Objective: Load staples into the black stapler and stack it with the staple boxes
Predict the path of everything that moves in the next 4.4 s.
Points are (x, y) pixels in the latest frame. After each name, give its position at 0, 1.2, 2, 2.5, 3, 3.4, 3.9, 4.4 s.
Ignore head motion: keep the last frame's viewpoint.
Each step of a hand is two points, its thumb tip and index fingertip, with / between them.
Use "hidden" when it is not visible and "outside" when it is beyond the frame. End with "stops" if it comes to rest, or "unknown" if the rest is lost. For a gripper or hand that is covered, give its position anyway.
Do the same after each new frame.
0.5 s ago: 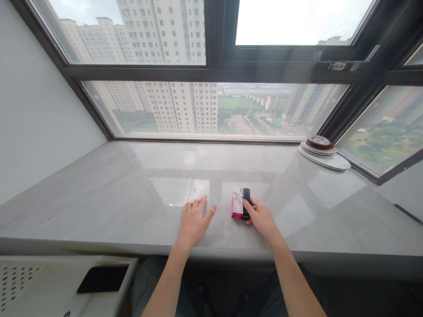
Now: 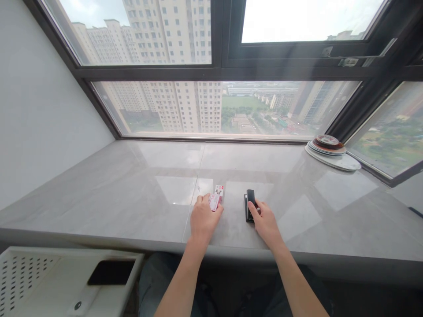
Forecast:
black stapler: (250, 205) (257, 213) (242, 207) stops
pink staple box with sliding tray: hidden (214, 207) (231, 222) (231, 222) (233, 220) (233, 222) (224, 222) (234, 221)
pink staple box: (215, 202) (175, 211) stops
left hand: (217, 205)/(212, 197) (221, 208)/(214, 198) (224, 230)/(224, 211) (225, 230)/(224, 220) (225, 229)/(224, 220) (223, 229)/(224, 219) (223, 229)/(224, 217) (217, 222)/(215, 218)
right hand: (252, 204)/(249, 205) (257, 216)/(260, 208) (268, 195)/(257, 194) (238, 218)/(242, 228) (242, 216)/(244, 224) (237, 209)/(235, 211) (221, 208)/(220, 209) (249, 220)/(250, 226)

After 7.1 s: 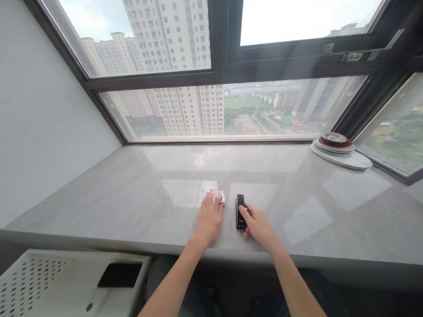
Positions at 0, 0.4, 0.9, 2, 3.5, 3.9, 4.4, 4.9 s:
black stapler: (241, 211) (196, 208) (187, 202) stops
small white staple box: (221, 197) (189, 199) (182, 194) stops
left hand: (221, 209)/(224, 197) (191, 209)/(195, 199) (179, 202)/(183, 194) (239, 222)/(236, 204) unknown
right hand: (240, 208)/(236, 205) (197, 206)/(195, 203) (196, 200)/(197, 193) (248, 221)/(248, 204) unknown

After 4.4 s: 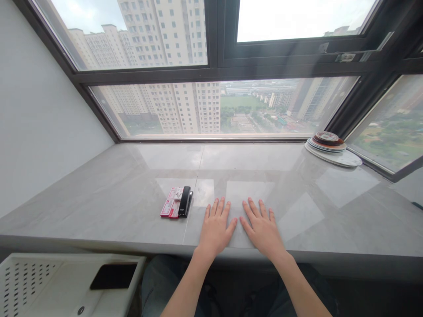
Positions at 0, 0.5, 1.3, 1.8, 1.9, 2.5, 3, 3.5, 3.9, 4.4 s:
black stapler: (185, 202) (185, 202) (185, 202) (215, 195) (226, 196) (242, 197) stops
pink staple box with sliding tray: (174, 210) (174, 210) (174, 210) (174, 210) (174, 210) (174, 210) (174, 210) (244, 217) (238, 218) (244, 220)
left hand: (235, 220)/(233, 203) (235, 220)/(233, 203) (232, 222)/(233, 204) (224, 217)/(228, 222) (223, 214)/(227, 213) (230, 216)/(227, 201) (189, 222)/(188, 211) (232, 224)/(235, 207) (231, 224)/(233, 207) (229, 224)/(230, 205)

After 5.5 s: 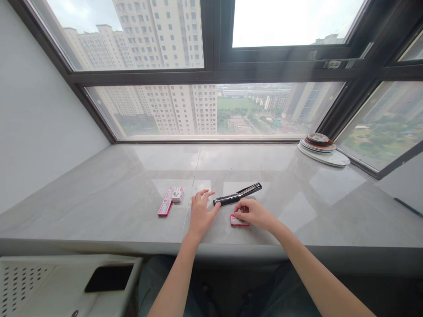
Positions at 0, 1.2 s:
right hand: (236, 215)/(237, 215) (224, 201)/(222, 200)

